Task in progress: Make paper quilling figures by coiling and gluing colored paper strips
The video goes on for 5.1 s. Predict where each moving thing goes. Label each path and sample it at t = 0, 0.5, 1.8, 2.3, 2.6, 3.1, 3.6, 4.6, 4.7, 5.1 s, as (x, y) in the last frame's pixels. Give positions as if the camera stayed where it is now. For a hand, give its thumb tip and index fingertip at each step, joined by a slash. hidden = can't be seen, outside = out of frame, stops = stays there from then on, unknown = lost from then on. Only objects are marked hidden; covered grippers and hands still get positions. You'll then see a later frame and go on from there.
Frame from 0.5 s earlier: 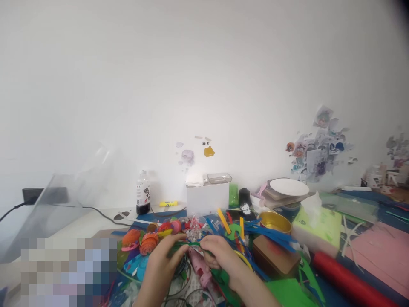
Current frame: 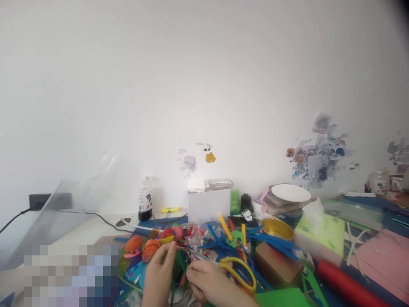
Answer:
green paper coil with trailing strip: (180, 263) (189, 253) (193, 248) (193, 250) (193, 252) (195, 256) (196, 256) (202, 272) (198, 260) (188, 242)
left hand: (179, 241)/(179, 250) (184, 248)/(189, 242) (193, 251)/(191, 238) (201, 259)/(196, 237) (199, 259)/(193, 240) (199, 264)/(202, 251) (200, 273)/(201, 250) (205, 287)/(209, 264) (202, 275)/(203, 257) (190, 249)/(188, 239)
right hand: (183, 269)/(184, 286) (197, 249)/(192, 267) (204, 240)/(200, 248) (200, 244)/(202, 253) (201, 243)/(204, 256) (204, 241)/(207, 255) (205, 240)/(210, 253) (215, 228)/(214, 239) (216, 227)/(214, 238) (205, 239)/(200, 254)

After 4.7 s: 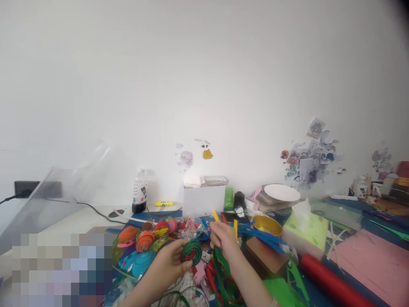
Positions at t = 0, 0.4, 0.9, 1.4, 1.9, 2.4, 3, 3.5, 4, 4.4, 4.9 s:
green paper coil with trailing strip: (192, 252) (183, 234) (185, 239) (183, 246) (187, 247) (185, 248) (186, 253) (188, 251) (178, 236) (176, 234) (171, 230)
left hand: (195, 265)/(196, 249) (185, 240)/(182, 231) (190, 246)/(185, 239) (184, 244)/(187, 238) (185, 244)/(187, 243) (187, 247)/(189, 250) (185, 254)/(189, 256) (188, 257)/(195, 242) (174, 239)/(181, 231) (170, 239)/(177, 231) (168, 234)/(172, 230)
right hand: (211, 220)/(208, 232) (199, 232)/(194, 246) (191, 241)/(189, 238) (191, 249)/(187, 244) (192, 244)/(191, 243) (193, 245)/(193, 240) (190, 251)/(193, 254) (191, 250)/(195, 253) (207, 249)/(199, 239) (209, 229)/(206, 239) (213, 224)/(209, 216)

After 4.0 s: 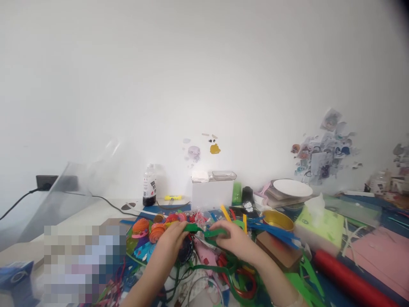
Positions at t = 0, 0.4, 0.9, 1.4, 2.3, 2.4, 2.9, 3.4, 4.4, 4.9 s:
green paper coil with trailing strip: (189, 229) (187, 226) (183, 222) (177, 219) (188, 226) (191, 229) (181, 218) (179, 226) (177, 223) (186, 229)
left hand: (185, 231)/(192, 224) (182, 230)/(187, 223) (180, 226)/(183, 222) (176, 222)/(174, 218) (181, 232)/(186, 220) (185, 233)/(190, 222) (178, 220)/(176, 213) (177, 223)/(178, 221) (175, 219)/(179, 221) (184, 222)/(188, 225)
right hand: (218, 241)/(210, 232) (221, 222)/(218, 232) (225, 218)/(220, 209) (205, 233)/(210, 214) (216, 227)/(212, 218) (215, 222)/(210, 220) (215, 220)/(210, 223) (204, 230)/(201, 235) (209, 227)/(205, 232) (209, 227)/(203, 232)

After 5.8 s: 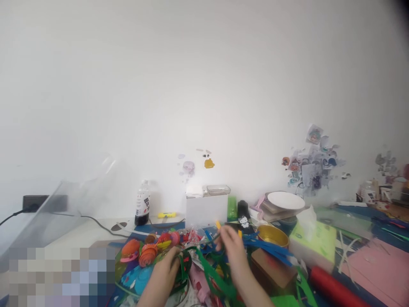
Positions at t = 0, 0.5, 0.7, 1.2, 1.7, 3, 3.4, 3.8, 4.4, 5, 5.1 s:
green paper coil with trailing strip: (183, 259) (177, 251) (183, 252) (177, 255) (184, 261) (182, 262) (182, 263) (183, 264) (188, 260) (175, 252) (178, 254)
left hand: (178, 259)/(183, 255) (176, 241)/(177, 245) (181, 244)/(182, 248) (174, 243)/(175, 253) (183, 252)/(183, 258) (181, 256)/(184, 258) (183, 262)/(185, 258) (183, 260)/(186, 259) (183, 255)/(185, 256) (173, 242)/(174, 253) (178, 246)/(177, 256)
right hand: (221, 227)/(217, 235) (202, 254)/(198, 249) (191, 266)/(190, 264) (181, 276)/(183, 272) (189, 272)/(188, 268) (192, 268)/(188, 264) (192, 272)/(186, 270) (195, 269)/(187, 267) (201, 263)/(198, 268) (202, 265)/(197, 273) (204, 261)/(198, 268)

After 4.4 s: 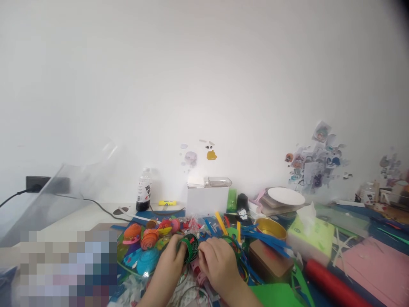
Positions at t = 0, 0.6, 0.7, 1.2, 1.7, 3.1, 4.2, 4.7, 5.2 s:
green paper coil with trailing strip: (189, 246) (176, 238) (179, 240) (184, 246) (183, 243) (184, 242) (157, 234) (156, 233) (170, 237)
left hand: (184, 242)/(186, 242) (174, 229)/(175, 239) (179, 233)/(178, 242) (186, 243)/(187, 247) (183, 244)/(187, 241) (184, 236)/(184, 233) (154, 231)/(157, 232) (156, 230)/(156, 233) (171, 230)/(168, 241)
right hand: (202, 250)/(199, 254) (203, 252)/(197, 259) (205, 248)/(199, 254) (202, 248)/(196, 250) (197, 252)/(193, 255) (210, 243)/(205, 246) (191, 274)/(196, 268) (198, 246)/(209, 251) (196, 254)/(188, 255)

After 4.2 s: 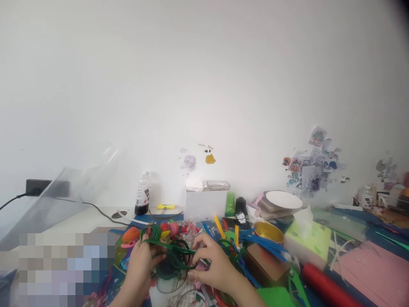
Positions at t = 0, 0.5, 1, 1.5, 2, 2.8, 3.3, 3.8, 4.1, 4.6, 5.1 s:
green paper coil with trailing strip: (155, 236) (155, 235) (168, 240) (171, 240) (163, 238) (157, 236) (166, 237) (187, 252) (192, 251) (195, 253) (195, 254)
left hand: (152, 234)/(155, 235) (155, 233)/(155, 236) (169, 233)/(166, 244) (173, 234)/(172, 244) (166, 232)/(164, 241) (160, 235)/(159, 238) unknown
right hand: (189, 276)/(193, 271) (196, 249)/(206, 254) (194, 257)/(185, 258) (183, 279)/(185, 271) (205, 251)/(192, 243) (200, 250)/(187, 245) (184, 268)/(178, 267) (190, 255)/(187, 236) (195, 250)/(191, 236) (197, 247)/(193, 240) (197, 248)/(194, 241)

